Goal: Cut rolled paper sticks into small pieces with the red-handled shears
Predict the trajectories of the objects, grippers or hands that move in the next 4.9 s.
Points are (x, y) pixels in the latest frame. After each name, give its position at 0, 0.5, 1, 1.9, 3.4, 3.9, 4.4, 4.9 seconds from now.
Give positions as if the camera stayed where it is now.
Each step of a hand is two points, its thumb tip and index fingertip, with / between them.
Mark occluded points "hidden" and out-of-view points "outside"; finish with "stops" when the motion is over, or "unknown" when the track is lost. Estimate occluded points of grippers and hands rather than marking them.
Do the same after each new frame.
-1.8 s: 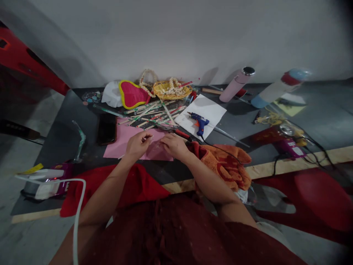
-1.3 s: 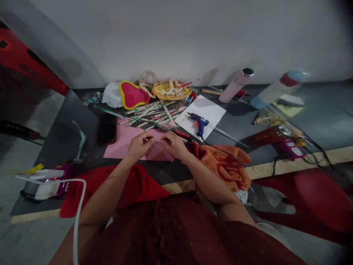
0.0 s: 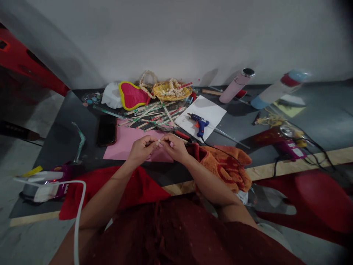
red-handled shears: (177, 132) (177, 132) (177, 132) (177, 132) (175, 132) (187, 122) (161, 133) (161, 134)
short rolled paper stick pieces: (159, 143) (159, 141) (160, 141) (160, 141) (151, 135) (150, 132) (145, 132) (148, 135)
left hand: (159, 143)/(158, 143) (159, 142)/(159, 142) (158, 142)/(159, 141) (158, 142)/(159, 141) (151, 138)/(151, 136) (149, 135)/(150, 133) (146, 133)/(148, 132) (149, 135)/(151, 136)
right hand: (162, 142)/(161, 143) (161, 141)/(160, 143) (162, 141)/(161, 142) (161, 141)/(161, 142) (175, 133)/(177, 132) (175, 137)/(176, 132) (171, 145)/(163, 134) (171, 145)/(163, 136)

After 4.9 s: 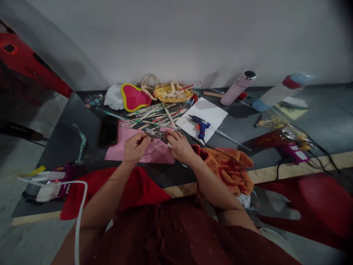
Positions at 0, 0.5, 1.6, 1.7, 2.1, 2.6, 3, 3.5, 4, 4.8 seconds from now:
left hand: (150, 137)/(152, 138) (151, 138)/(152, 141) (151, 139)/(152, 142) (151, 139)/(152, 141) (151, 140)/(153, 144) (150, 139)/(152, 140) (151, 139)/(152, 144) (151, 139)/(152, 141) (152, 141)/(153, 144) (152, 140)/(153, 145)
right hand: (172, 147)/(164, 138) (170, 145)/(164, 132) stops

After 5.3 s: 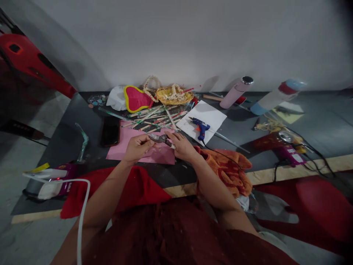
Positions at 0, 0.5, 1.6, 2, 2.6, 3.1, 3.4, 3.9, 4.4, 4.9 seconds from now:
red-handled shears: (164, 138) (165, 138) (177, 137) stops
short rolled paper stick pieces: (153, 141) (153, 140) (159, 143) (162, 146) (163, 147) (154, 140) (153, 140) (155, 139) (156, 140) (162, 144)
left hand: (155, 141)/(156, 144) (154, 140)/(155, 144) (159, 145)/(161, 143) (159, 148)/(161, 147) (161, 147)/(163, 148) (155, 141)/(156, 140) (153, 140)/(154, 139) (154, 141)/(157, 138) (156, 141)/(157, 139) (161, 145)/(161, 146)
right hand: (174, 147)/(165, 132) (173, 144)/(165, 132) (171, 135)/(168, 147) (165, 144)/(164, 153) (167, 144)/(166, 153) (166, 145)/(164, 147) (164, 148)/(160, 147) (169, 146)/(162, 145) (164, 146)/(160, 144) (165, 144)/(163, 146)

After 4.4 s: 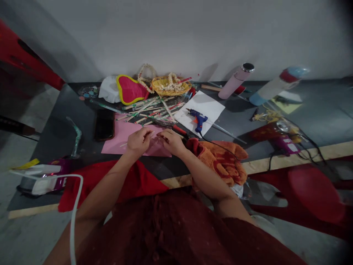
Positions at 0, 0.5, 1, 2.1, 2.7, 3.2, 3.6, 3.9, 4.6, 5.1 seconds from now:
short rolled paper stick pieces: (152, 132) (158, 137) (156, 137) (152, 133) (158, 136) stops
left hand: (152, 134)/(153, 132) (156, 138)/(157, 139) (157, 137)/(156, 137) (151, 134)/(155, 132) (157, 137)/(158, 136) stops

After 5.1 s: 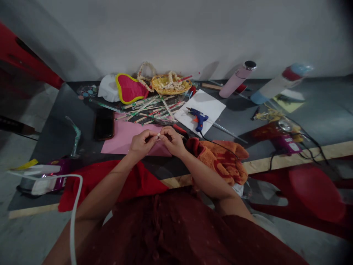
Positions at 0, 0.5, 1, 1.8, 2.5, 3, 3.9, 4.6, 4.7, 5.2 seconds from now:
red-handled shears: (174, 126) (174, 126) (174, 126) (170, 125) (182, 114) (175, 125) (163, 129) (161, 130) stops
short rolled paper stick pieces: (158, 135) (158, 135) (159, 136) (148, 130) (150, 129) (148, 128) (148, 129) (148, 130) stops
left hand: (157, 137)/(157, 136) (157, 137)/(158, 136) (157, 138)/(157, 137) (147, 131)/(148, 129) (149, 130)/(150, 129) (148, 128)/(149, 128) (147, 128)/(149, 129) (149, 131)/(152, 132) (149, 131)/(152, 133) (151, 133)/(153, 136)
right hand: (160, 136)/(161, 138) (160, 135)/(162, 138) (160, 136)/(161, 138) (169, 131)/(169, 130) (176, 124)/(178, 121) (179, 140)/(175, 135) (167, 137)/(164, 131) (166, 139)/(163, 129) (165, 139)/(164, 124) (168, 138)/(163, 127)

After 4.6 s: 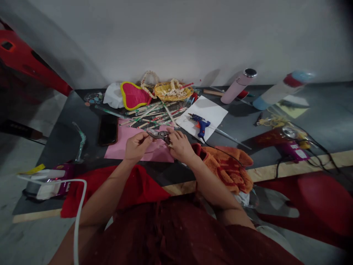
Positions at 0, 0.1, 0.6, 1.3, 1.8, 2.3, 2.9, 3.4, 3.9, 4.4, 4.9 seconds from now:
short rolled paper stick pieces: (151, 136) (151, 136) (152, 138) (152, 141) (152, 141) (152, 141) (152, 141) (152, 140) (152, 141) (152, 145) (153, 138)
left hand: (152, 137)/(155, 138) (152, 137)/(155, 139) (153, 139)/(156, 142) (154, 141)/(155, 144) (154, 140)/(155, 144) (154, 140)/(156, 144) (154, 140)/(155, 144) (154, 140)/(156, 143) (155, 141)/(156, 145) (156, 145)/(156, 149) (155, 139)/(156, 141)

